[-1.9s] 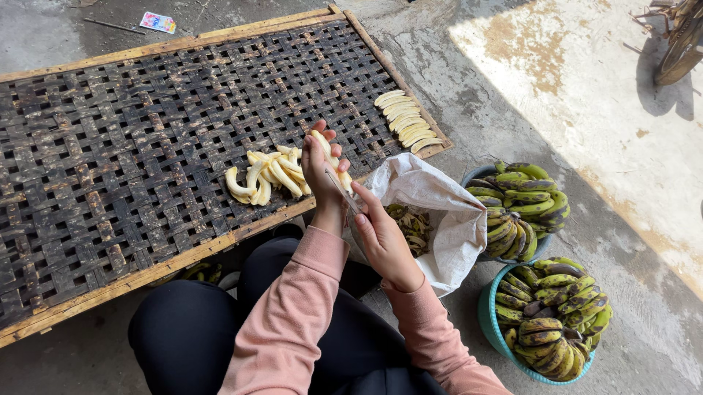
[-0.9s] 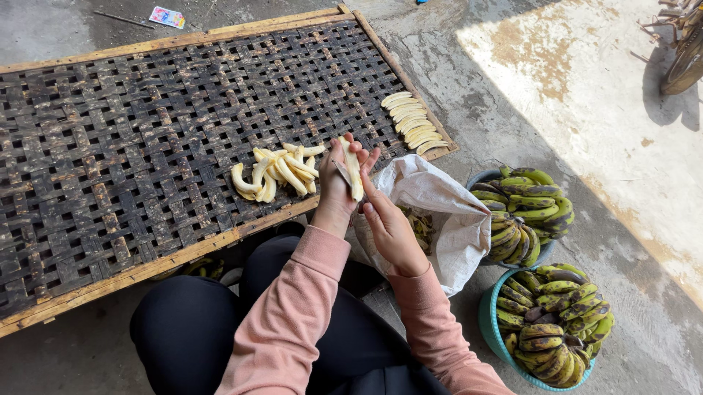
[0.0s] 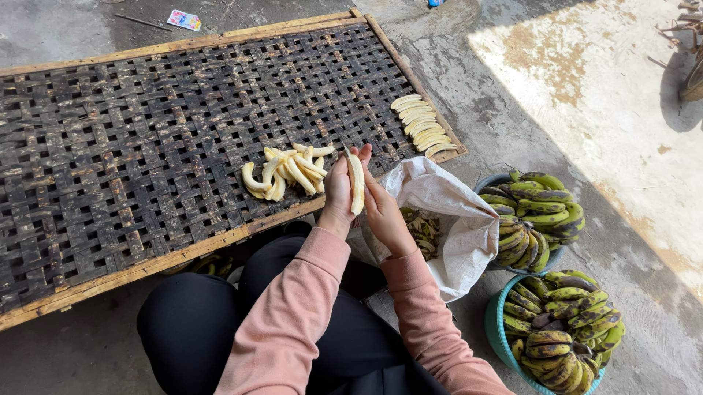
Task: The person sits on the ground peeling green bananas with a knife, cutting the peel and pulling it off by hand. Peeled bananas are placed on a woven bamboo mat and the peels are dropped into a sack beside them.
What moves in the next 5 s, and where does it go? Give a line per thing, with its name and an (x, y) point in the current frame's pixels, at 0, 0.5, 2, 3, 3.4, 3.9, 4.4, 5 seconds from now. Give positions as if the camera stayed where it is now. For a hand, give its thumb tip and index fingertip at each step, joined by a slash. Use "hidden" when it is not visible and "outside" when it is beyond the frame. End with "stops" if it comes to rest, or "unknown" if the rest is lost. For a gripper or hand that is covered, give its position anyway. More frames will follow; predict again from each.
kitchen knife: (348, 157) (376, 150) hidden hidden hidden hidden (432, 280) (407, 273)
white woven sack: (437, 224) (437, 224) (437, 224) (437, 224) (437, 224) (401, 192) (392, 187) (394, 181)
peeled banana: (356, 183) (333, 173) hidden hidden hidden hidden hidden hidden
small bunch of yellow-green bananas: hidden hidden (474, 282) (465, 293) (461, 297) (436, 310) (422, 323) (422, 323)
left hand: (345, 153)/(355, 154) (340, 142)/(348, 145) (305, 138)/(296, 109) (333, 146)/(329, 119) (435, 238)/(443, 221) (399, 239)/(407, 236) (374, 207)/(384, 206) (371, 212)/(381, 210)
right hand: (362, 191)/(360, 162) (375, 154)/(373, 118) (513, 250)/(519, 255) (418, 269)/(426, 267) (462, 288)/(470, 287) (418, 323)/(429, 323) (435, 290)/(434, 279) (414, 274)/(412, 260)

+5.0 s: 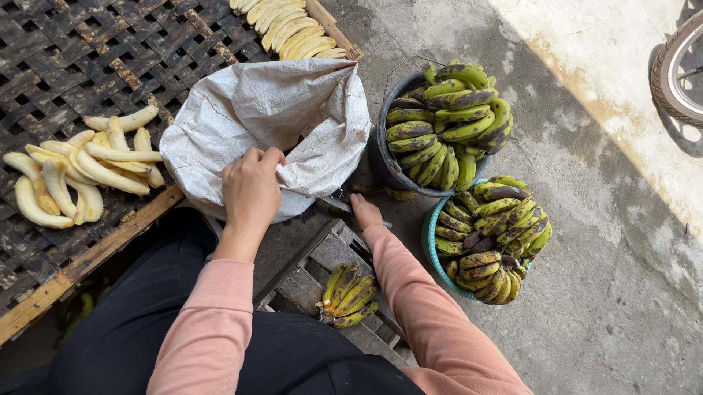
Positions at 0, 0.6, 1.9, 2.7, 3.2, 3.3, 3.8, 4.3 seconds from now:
kitchen knife: (343, 205) (373, 208) (373, 220) (405, 229) (398, 284) (394, 287) (410, 229) hidden
white woven sack: (267, 136) (277, 137) (279, 140) (296, 150) (291, 158) (293, 158) (295, 155) (307, 158)
single small banana: hidden hidden hidden (411, 233) (395, 288) (395, 293) (386, 298) (386, 298)
single green banana: hidden hidden hidden (401, 237) (382, 308) (383, 291) (377, 297) (377, 297)
left hand: (267, 169)/(279, 162) (288, 175)/(300, 168) (293, 179)/(304, 174) (315, 196)/(326, 180) (319, 202)/(330, 185) (320, 203)/(332, 186) (319, 207)/(332, 189) (334, 212)/(342, 197)
right hand: (350, 204)/(345, 189) (371, 216)/(380, 192) (368, 229)/(378, 212) (397, 240)/(413, 231) (376, 285)/(390, 285) (371, 284)/(389, 283) (399, 238)/(402, 226) (373, 181)/(396, 180)

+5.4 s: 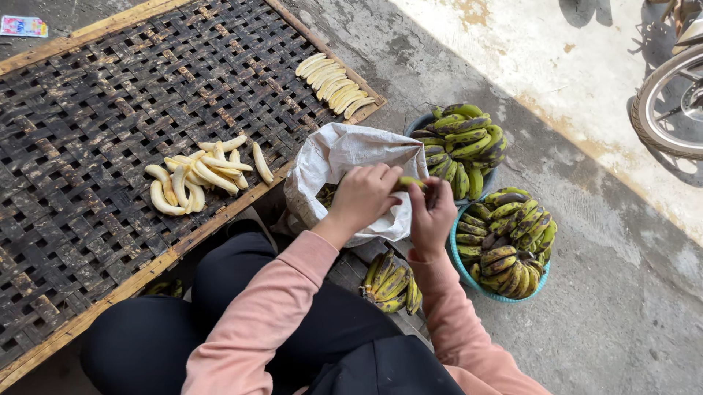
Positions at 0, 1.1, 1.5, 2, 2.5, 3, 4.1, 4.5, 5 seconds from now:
kitchen knife: hidden (359, 163) (369, 158) (386, 186) (378, 177) hidden (378, 151) (388, 157) (399, 164)
single small banana: (408, 182) (350, 156) (358, 160) (319, 131) (326, 149) (366, 177) (348, 148) (358, 146) (363, 160)
left hand: (402, 203)/(399, 172) (344, 160)/(349, 147) (350, 167)/(358, 151) (319, 135)/(310, 117) (333, 148)/(322, 143) (361, 182)/(372, 165) (360, 154)/(347, 146) (364, 157)/(356, 146) (358, 152)/(356, 146)
right hand: (413, 184)/(422, 184) (360, 175)/(376, 142) (370, 164)/(376, 149) (393, 160)/(375, 169) (350, 184)/(370, 157) (413, 138)/(412, 140) (363, 145)/(361, 146) (374, 146)/(367, 147) (386, 154)/(378, 154)

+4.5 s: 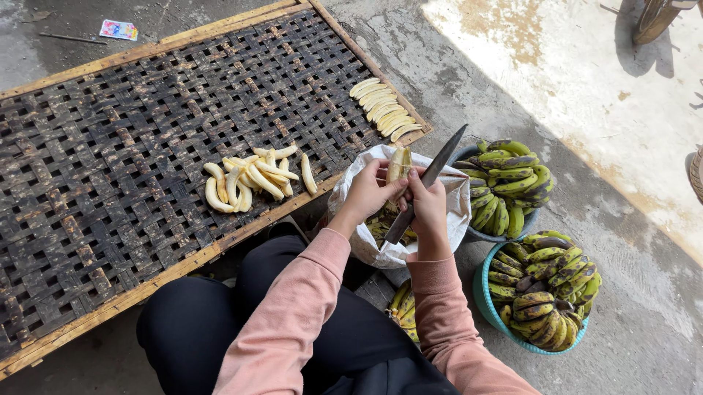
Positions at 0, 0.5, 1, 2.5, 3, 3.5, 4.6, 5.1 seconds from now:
kitchen knife: (426, 182) (437, 191) (438, 194) (335, 203) hidden hidden (466, 311) (454, 324)
single small banana: (398, 168) (400, 181) (393, 184) (314, 165) (332, 175) (315, 179) (205, 185) (205, 185)
left hand: (403, 179)/(396, 168) (397, 174)/(396, 168) (391, 180)/(393, 179) (291, 137)/(310, 135) (314, 147)/(331, 145) (298, 152)/(316, 145) (423, 247)/(428, 236) (426, 263)/(431, 252)
right hand: (414, 170)/(407, 170) (425, 179)/(417, 177) (418, 191)/(420, 174) (344, 215)/(338, 181) (346, 199)/(343, 167) (323, 185)/(318, 155) (443, 309)/(458, 304) (429, 324)/(453, 316)

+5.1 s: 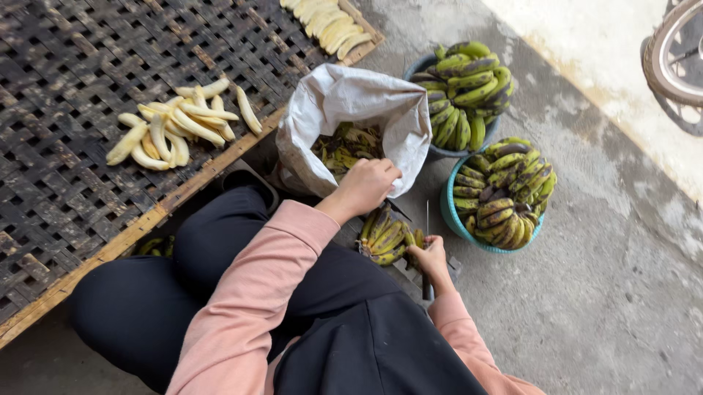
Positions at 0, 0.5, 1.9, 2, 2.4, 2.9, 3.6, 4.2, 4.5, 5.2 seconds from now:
kitchen knife: (427, 241) (396, 216) (351, 95) (364, 104) (376, 137) (377, 127) (399, 101) (348, 110) (348, 109) (371, 112)
single small banana: (420, 239) (392, 227) (344, 99) (344, 99) (328, 85) (321, 91) (339, 101) (326, 106) (329, 113) (337, 116)
single green banana: (410, 238) hidden hidden hidden (380, 230) stops
left hand: (393, 190)/(397, 179) (387, 182)/(390, 171) (340, 105)/(342, 86) (341, 105)/(348, 88) (337, 95)/(333, 76) (323, 94)/(314, 80) (337, 106)/(343, 83) (325, 94)/(341, 100) (321, 92)/(339, 98) (347, 108)/(341, 97)
right hand: (404, 245)/(426, 235) (388, 235)/(401, 219) (354, 110)/(359, 90) (370, 99)/(362, 92) (382, 110)/(364, 117) (354, 125)/(365, 103) (383, 95)/(386, 92) (341, 122)/(346, 113) (346, 117)/(347, 108) (354, 109)/(350, 115)

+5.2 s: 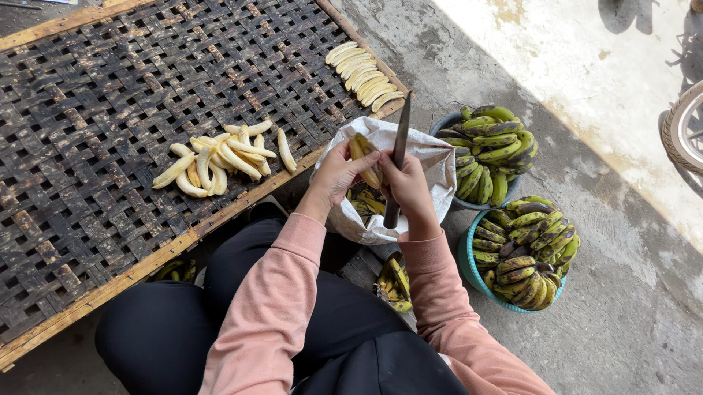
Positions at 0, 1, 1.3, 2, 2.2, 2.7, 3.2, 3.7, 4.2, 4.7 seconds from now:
kitchen knife: (398, 159) (337, 188) (341, 184) (336, 153) (349, 152) (377, 149) (460, 307) (426, 288) (421, 203) (386, 186)
single small banana: (366, 160) (327, 159) (334, 161) (341, 163) (346, 161) (329, 162) (195, 164) (204, 177) stops
single green banana: (400, 275) (400, 275) (400, 275) (400, 275) (400, 275) (400, 275) (400, 275) (409, 267) (377, 168) (367, 165)
left hand: (375, 153)/(369, 143) (308, 136)/(328, 134) (314, 133)/(334, 132) (328, 137)/(342, 136) (331, 133)/(348, 130) (344, 138)/(346, 141) (234, 115)/(184, 115) (397, 176)/(396, 162) (384, 164)/(387, 164) (378, 162)/(380, 159)
right hand: (381, 155)/(377, 160) (346, 201)/(340, 170) (350, 196)/(342, 165) (347, 180)/(345, 142) (350, 172)/(356, 134) (367, 154)/(376, 116) (438, 268)/(452, 254) (411, 277)/(415, 268) (431, 188)/(425, 169) (381, 194)/(395, 160)

